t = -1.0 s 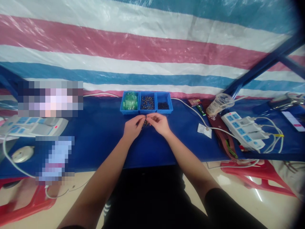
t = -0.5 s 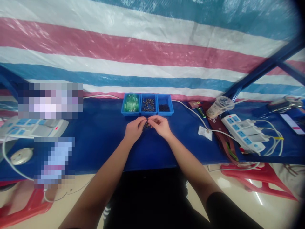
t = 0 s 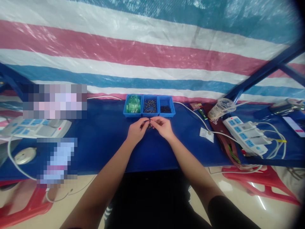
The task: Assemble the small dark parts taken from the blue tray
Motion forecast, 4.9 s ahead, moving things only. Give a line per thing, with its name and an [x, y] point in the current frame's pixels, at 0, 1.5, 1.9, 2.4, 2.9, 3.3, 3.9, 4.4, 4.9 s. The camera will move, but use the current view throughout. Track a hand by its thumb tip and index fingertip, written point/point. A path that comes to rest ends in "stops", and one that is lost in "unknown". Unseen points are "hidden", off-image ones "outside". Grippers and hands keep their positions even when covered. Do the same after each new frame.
right hand: [151, 123]/[151, 120] [150, 124]/[150, 121] [150, 124]/[150, 121] [150, 125]/[150, 121] [152, 119]/[151, 118] [152, 125]/[150, 121] [154, 127]/[152, 127] [152, 125]/[151, 124] [150, 124]/[152, 122]

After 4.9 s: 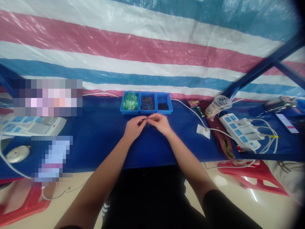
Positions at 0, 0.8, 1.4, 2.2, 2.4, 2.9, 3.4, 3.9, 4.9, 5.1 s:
right hand: [147, 121]/[149, 119] [148, 121]/[148, 118] [148, 120]/[148, 117] [148, 120]/[148, 117] [148, 121]/[148, 117] [148, 121]/[147, 118] [148, 121]/[148, 118] [148, 121]/[148, 118] [148, 126]/[149, 125] [148, 121]/[149, 122]

